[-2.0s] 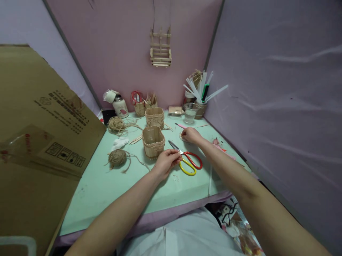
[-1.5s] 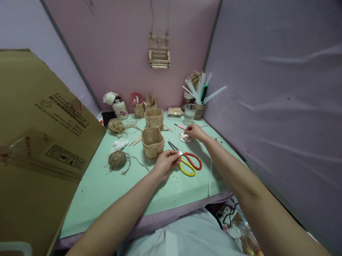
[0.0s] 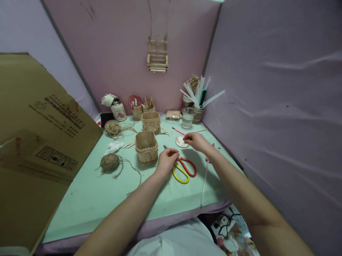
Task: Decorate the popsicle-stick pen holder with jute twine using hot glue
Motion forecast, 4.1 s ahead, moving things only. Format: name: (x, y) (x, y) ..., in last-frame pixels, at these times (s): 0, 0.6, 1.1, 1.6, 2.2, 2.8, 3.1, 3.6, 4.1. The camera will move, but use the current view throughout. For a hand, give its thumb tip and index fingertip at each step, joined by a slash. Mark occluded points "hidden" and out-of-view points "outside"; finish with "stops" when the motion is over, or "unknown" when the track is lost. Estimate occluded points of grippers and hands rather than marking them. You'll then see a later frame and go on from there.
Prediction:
small pale wooden piece: hidden hidden hidden (180, 154) (185, 161) (181, 156) stops
small pale wooden piece: hidden hidden hidden (185, 152) (191, 157) (187, 158) stops
left hand: (181, 153)/(179, 152) (178, 154)/(175, 154) (177, 154)/(174, 154) (180, 155)/(177, 154) (187, 161)/(185, 161) (183, 157)/(182, 156) (183, 157)/(179, 158) (185, 159)/(180, 158) (186, 159)/(182, 158)
right hand: (185, 142)/(183, 142) (181, 142)/(180, 143) (180, 144)/(179, 144) (185, 152)/(186, 153) (191, 158)/(190, 157) (183, 160)/(181, 160) (184, 159)/(186, 157) stops

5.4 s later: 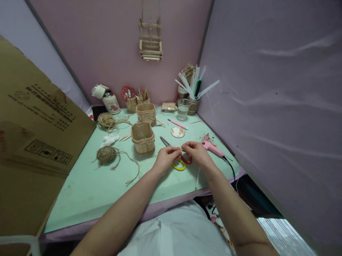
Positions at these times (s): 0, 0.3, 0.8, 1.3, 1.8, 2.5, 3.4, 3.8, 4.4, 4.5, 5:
pink hot glue gun: (212, 148) (212, 148) (212, 148) (212, 148) (212, 148) (212, 148) (211, 147) (208, 148) (179, 170) stops
small pale wooden piece: (180, 149) (180, 148) (180, 148) (181, 148) (182, 150) (155, 159) (154, 159) stops
small pale wooden piece: (182, 149) (181, 148) (182, 148) (183, 147) (184, 149) (164, 165) (164, 171) (164, 171) hidden hidden hidden
left hand: (184, 150)/(182, 151) (183, 148)/(182, 153) (184, 149)/(182, 151) (183, 148)/(182, 149) (184, 152)/(183, 151) (158, 160)/(156, 158) (154, 160)/(152, 159) stops
right hand: (182, 146)/(182, 149) (182, 145)/(180, 148) (182, 148)/(182, 150) (183, 146)/(183, 148) (184, 148)/(183, 151) (169, 163)/(166, 167) (210, 150)/(213, 144) (208, 152)/(203, 152) (184, 173)/(176, 176) stops

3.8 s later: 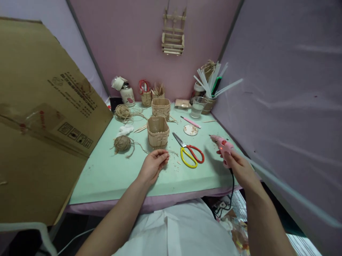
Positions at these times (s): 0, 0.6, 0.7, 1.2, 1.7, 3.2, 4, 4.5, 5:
pink hot glue gun: (225, 148) (195, 165) (195, 165) (195, 165) stops
right hand: (223, 152)/(217, 152) (198, 169)/(188, 172) (199, 169)/(188, 172) (198, 170)/(189, 172) (197, 170)/(189, 172) (196, 171)/(188, 173) stops

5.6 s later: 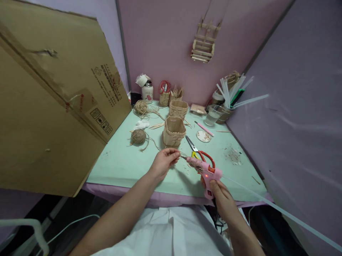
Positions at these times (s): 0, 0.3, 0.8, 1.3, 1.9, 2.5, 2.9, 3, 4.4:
pink hot glue gun: (208, 172) (215, 174) (231, 162) (235, 166) stops
small pale wooden piece: hidden hidden (188, 165) (188, 164) (185, 156) stops
right hand: (210, 178)/(198, 180) (217, 179)/(208, 182) (232, 163)/(236, 156) (191, 163)/(188, 167) (185, 156)/(185, 157) stops

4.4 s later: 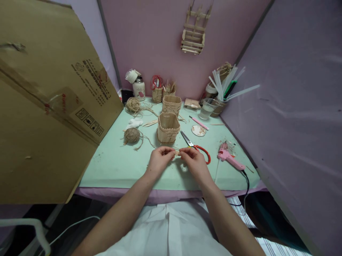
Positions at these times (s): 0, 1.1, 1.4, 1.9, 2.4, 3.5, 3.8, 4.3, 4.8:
left hand: (176, 152)/(175, 152) (180, 156)/(179, 158) (179, 156)/(178, 158) (182, 153)/(179, 156) (183, 155)/(180, 157) (183, 156)/(181, 158) (181, 155)/(179, 158) stops
right hand: (179, 152)/(179, 152) (180, 153)/(181, 157) (180, 153)/(181, 157) (183, 150)/(181, 154) (181, 152)/(182, 157) (182, 154)/(182, 159) (181, 153)/(182, 158) (185, 152)/(183, 152) (185, 151)/(184, 154)

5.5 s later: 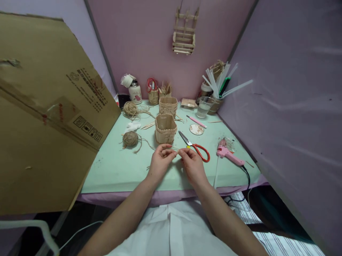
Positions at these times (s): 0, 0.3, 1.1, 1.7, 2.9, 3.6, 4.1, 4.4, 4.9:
small pale wooden piece: (177, 152) (178, 152) (178, 154) (178, 154) (179, 155) (180, 155) (179, 155) (169, 150) (148, 146)
small pale wooden piece: (178, 152) (179, 152) (180, 154) (180, 154) (181, 154) (181, 154) (180, 154) (171, 149) (150, 146)
left hand: (178, 152)/(171, 147) (177, 152)/(169, 147) (179, 152)/(171, 150) (181, 154)/(172, 151) (180, 155)/(179, 157) (182, 155)/(180, 158) (181, 154)/(178, 157) (170, 152)/(168, 152) (147, 146)/(148, 148)
right hand: (179, 149)/(179, 152) (181, 149)/(178, 151) (180, 156)/(184, 146) (181, 155)/(185, 146) (184, 151)/(189, 147) (183, 154)/(186, 148) (183, 155)/(186, 146) (199, 147)/(201, 141) (215, 147)/(214, 147)

